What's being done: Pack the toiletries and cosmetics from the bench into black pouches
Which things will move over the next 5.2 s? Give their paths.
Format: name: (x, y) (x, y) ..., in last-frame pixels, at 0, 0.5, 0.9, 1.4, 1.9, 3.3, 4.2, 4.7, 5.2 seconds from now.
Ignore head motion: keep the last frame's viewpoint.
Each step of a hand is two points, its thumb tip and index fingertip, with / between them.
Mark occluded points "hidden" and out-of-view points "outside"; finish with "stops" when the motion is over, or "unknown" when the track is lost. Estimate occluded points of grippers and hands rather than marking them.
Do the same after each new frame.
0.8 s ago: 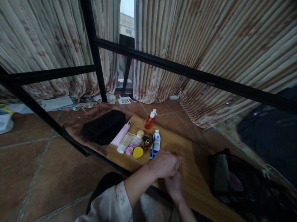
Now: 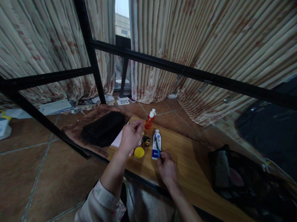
black mesh zip pouch: (104, 128) (104, 128) (103, 125) (107, 127) (144, 108) (188, 175) (203, 188) (200, 194) (196, 202)
left hand: (143, 126)/(145, 123) (130, 124)/(132, 122) (116, 127)/(113, 119) (100, 124)/(101, 124) (129, 117)/(131, 115) (198, 158)/(197, 159) (203, 176)/(214, 171) (206, 178)/(223, 170) (208, 182)/(225, 176)
right hand: (160, 158)/(160, 154) (160, 156)/(160, 150) (158, 152)/(160, 149) (161, 156)/(162, 152) (180, 158)/(181, 153) (199, 189)/(193, 186) (236, 163)/(230, 158) (233, 166)/(230, 161) (228, 168)/(224, 164)

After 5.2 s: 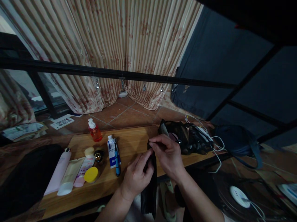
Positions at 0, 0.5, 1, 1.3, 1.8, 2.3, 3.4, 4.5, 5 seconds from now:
black mesh zip pouch: (150, 182) (151, 181) (150, 183) (152, 186) (149, 184) (137, 170) (147, 157) (149, 150) (145, 158)
left hand: (149, 162)/(153, 151) (147, 160)/(146, 152) (148, 161)/(149, 147) (150, 163)/(150, 149) (141, 151)/(144, 151) (122, 143)/(124, 141) (146, 161)/(148, 157) (133, 164)/(134, 154) (138, 163)/(139, 152)
right hand: (152, 144)/(149, 143) (152, 157)/(147, 157) (153, 146)/(153, 145) (149, 158)/(143, 161) (151, 172)/(145, 173) outside (171, 185)/(165, 185) (173, 157)/(172, 141) (147, 165)/(143, 166)

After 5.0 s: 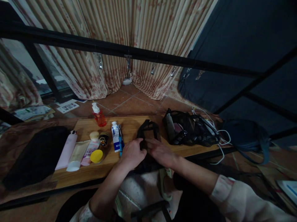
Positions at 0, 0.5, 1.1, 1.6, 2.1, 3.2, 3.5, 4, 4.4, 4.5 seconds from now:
black mesh zip pouch: (148, 145) (144, 142) (148, 143) (147, 144) (145, 144) (145, 143) (140, 142) (152, 142) (149, 144) (148, 144)
right hand: (149, 152)/(146, 152) (141, 149)/(143, 146) (151, 144)/(149, 140) (144, 150)/(140, 139) unknown

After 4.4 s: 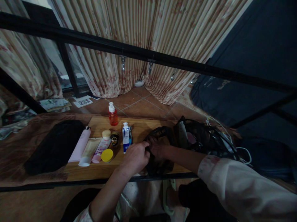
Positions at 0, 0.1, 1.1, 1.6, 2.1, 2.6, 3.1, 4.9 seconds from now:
black mesh zip pouch: (160, 150) (160, 151) (157, 149) (156, 148) (158, 146) (159, 148) (161, 149) (178, 157)
left hand: (146, 152)/(150, 145) (144, 152)/(148, 144) (146, 155)/(149, 152) (145, 155)/(149, 152) (144, 154)/(147, 152) (145, 155)/(150, 149) (148, 155)/(152, 148) (159, 146)/(162, 149)

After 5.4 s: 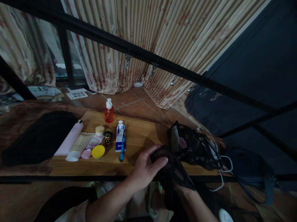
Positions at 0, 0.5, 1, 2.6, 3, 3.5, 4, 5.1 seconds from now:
black mesh zip pouch: (173, 171) (165, 171) (163, 180) (158, 170) (156, 157) (158, 150) (154, 151) (154, 150)
left hand: (166, 158)/(163, 146) (158, 150)/(161, 148) (161, 155)/(165, 156) (145, 139)/(145, 142) (158, 153)/(151, 133) (141, 151)/(147, 134) (148, 153)/(151, 141) (140, 146)/(147, 137)

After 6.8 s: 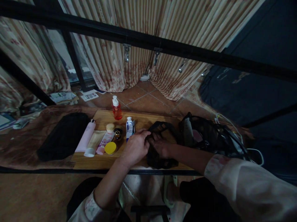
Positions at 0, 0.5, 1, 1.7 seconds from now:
left hand: (146, 141)/(153, 134) (150, 138)/(151, 132) (144, 141)/(146, 136) (135, 154)/(129, 151)

